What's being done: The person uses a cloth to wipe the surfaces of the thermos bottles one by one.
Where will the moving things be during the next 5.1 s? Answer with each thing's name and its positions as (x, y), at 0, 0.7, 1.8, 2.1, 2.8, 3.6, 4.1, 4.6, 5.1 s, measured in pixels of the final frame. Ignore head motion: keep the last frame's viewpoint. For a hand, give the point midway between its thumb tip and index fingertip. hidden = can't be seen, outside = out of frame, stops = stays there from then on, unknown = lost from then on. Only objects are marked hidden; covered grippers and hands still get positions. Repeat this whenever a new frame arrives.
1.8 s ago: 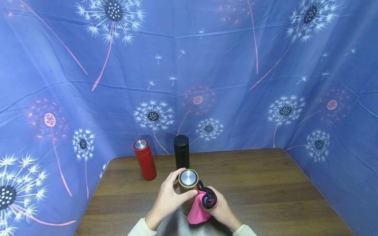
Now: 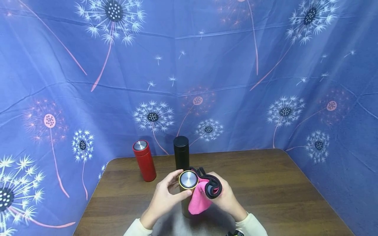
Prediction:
pink cloth with black trim: (203, 193) (202, 204) (204, 194) (204, 192) (196, 194) (190, 191) (198, 192) (209, 197) (219, 194)
left hand: (190, 183) (194, 183) (194, 184) (194, 185) (194, 187) (193, 187) (195, 188) (192, 186) (175, 180)
right hand: (205, 187) (205, 199) (206, 188) (206, 186) (195, 199) (187, 194) (199, 197) (209, 200) (219, 191)

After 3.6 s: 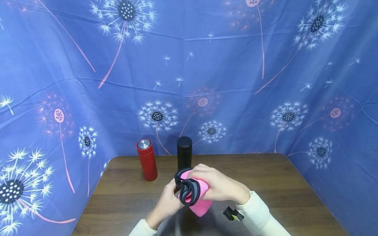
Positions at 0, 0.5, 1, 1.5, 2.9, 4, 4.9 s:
gold thermos bottle: (186, 191) (186, 192) (191, 195) (188, 190) (173, 172) (168, 171) (170, 174)
pink cloth with black trim: (194, 191) (202, 193) (213, 198) (223, 194) (218, 190) (211, 194) (216, 195)
left hand: (196, 187) (198, 188) (196, 186) (179, 179) (149, 170) (143, 172) (145, 175)
right hand: (191, 194) (203, 197) (213, 201) (223, 191) (221, 186) (213, 189) (217, 190)

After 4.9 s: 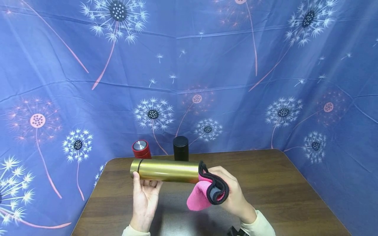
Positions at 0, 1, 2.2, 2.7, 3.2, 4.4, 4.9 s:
gold thermos bottle: (165, 170) (166, 166) (185, 148) (211, 141) (217, 149) (218, 153) (218, 153)
pink cloth with black trim: (207, 189) (205, 179) (226, 184) (232, 191) (234, 194) (233, 196) (232, 193)
left hand: (141, 171) (142, 164) (168, 139) (211, 128) (222, 135) (223, 142) (207, 161)
right hand: (208, 184) (209, 176) (230, 180) (236, 186) (237, 191) (237, 192) (235, 189)

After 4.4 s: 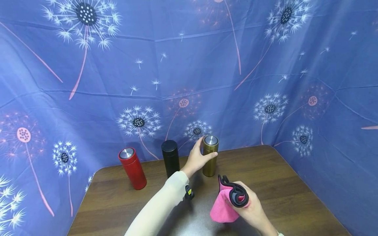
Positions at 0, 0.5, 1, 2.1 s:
pink cloth with black trim: (227, 201) (226, 198) (222, 198) (219, 209)
left hand: (213, 145) (198, 167) (175, 197) (173, 203)
right hand: (231, 197) (229, 193) (225, 193) (216, 208)

